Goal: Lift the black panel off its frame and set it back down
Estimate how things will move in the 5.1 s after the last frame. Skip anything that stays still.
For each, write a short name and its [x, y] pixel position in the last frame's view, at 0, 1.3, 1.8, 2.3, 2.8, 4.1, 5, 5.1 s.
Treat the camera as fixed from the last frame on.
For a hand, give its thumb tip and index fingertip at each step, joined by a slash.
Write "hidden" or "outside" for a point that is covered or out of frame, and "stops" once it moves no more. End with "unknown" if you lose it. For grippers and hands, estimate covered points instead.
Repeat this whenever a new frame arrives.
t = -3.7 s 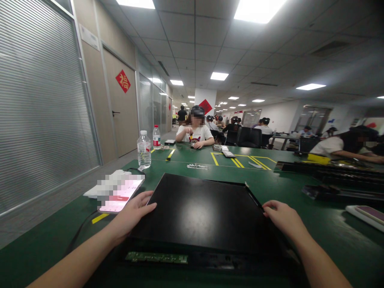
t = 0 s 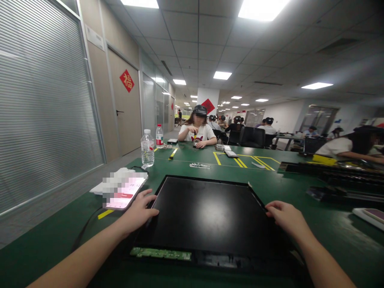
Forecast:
left hand: [157, 209]/[159, 199] [142, 243]/[154, 229] [147, 235]/[157, 221] [150, 210]/[161, 203] [146, 210]/[151, 210] [150, 207]/[158, 195] [151, 197]/[152, 187] [151, 196]/[152, 187]

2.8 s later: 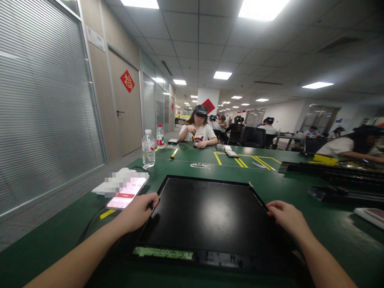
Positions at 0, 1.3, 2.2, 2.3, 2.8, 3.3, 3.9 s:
black flat panel: [208, 212] [208, 212] [207, 206] [207, 206] [208, 205] stops
left hand: [150, 210]/[155, 209] [153, 207]/[161, 195] [154, 197]/[155, 187] [154, 196]/[154, 187] [162, 191]/[157, 184] [163, 190]/[163, 183] [163, 188]/[166, 178]
right hand: [271, 208]/[267, 208] [274, 213]/[272, 213] [272, 212]/[268, 210] [272, 213]/[268, 210] [277, 211]/[271, 209] stops

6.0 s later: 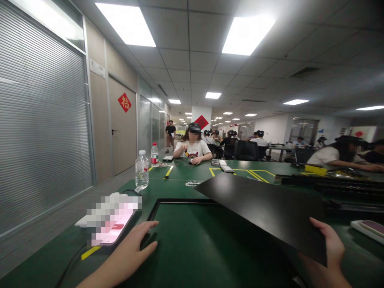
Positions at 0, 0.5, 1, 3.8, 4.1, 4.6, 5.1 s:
black flat panel: [273, 210] [280, 210] [286, 211] [225, 221] [212, 227] [196, 228] [190, 226]
left hand: [155, 240]/[158, 223] [156, 244]/[161, 228] [155, 247]/[162, 231] [150, 221]/[150, 215] [145, 221]/[153, 214] [136, 216]/[144, 207] [136, 215]/[143, 204]

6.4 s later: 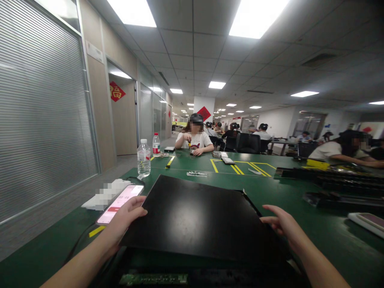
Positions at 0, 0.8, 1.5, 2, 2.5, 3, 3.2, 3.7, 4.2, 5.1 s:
black flat panel: [199, 215] [201, 218] [202, 218] [202, 220] [202, 219] [201, 226] stops
left hand: [149, 209]/[148, 200] [153, 212]/[152, 202] [154, 216]/[154, 205] [153, 217]/[155, 209] [153, 209]/[153, 205] [152, 219]/[151, 216] [151, 222]/[150, 220] [151, 223]/[150, 222] [147, 242]/[157, 218] [136, 271]/[161, 232]
right hand: [268, 206]/[262, 206] [266, 206]/[261, 207] [261, 209]/[260, 213] [261, 214]/[260, 216] [263, 215]/[261, 216] [262, 214]/[260, 215] stops

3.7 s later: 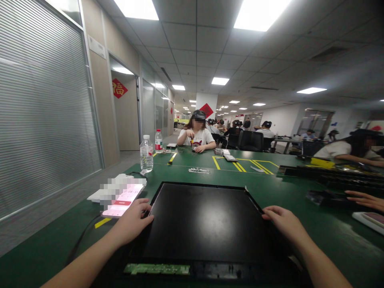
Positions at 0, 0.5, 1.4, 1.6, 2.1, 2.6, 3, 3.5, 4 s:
left hand: [155, 215]/[154, 214] [151, 233]/[161, 210] [141, 259]/[165, 224] [141, 257]/[165, 226] [141, 257]/[167, 229] [151, 228]/[160, 210] [149, 217]/[153, 204] [140, 216]/[156, 204] [145, 207]/[154, 192]
right hand: [265, 210]/[263, 212] [266, 211]/[262, 213] [265, 211]/[261, 212] [265, 211]/[261, 213] [265, 211]/[261, 213] [264, 210]/[261, 211] [267, 214]/[264, 214] [274, 221]/[264, 214] [277, 220]/[267, 214]

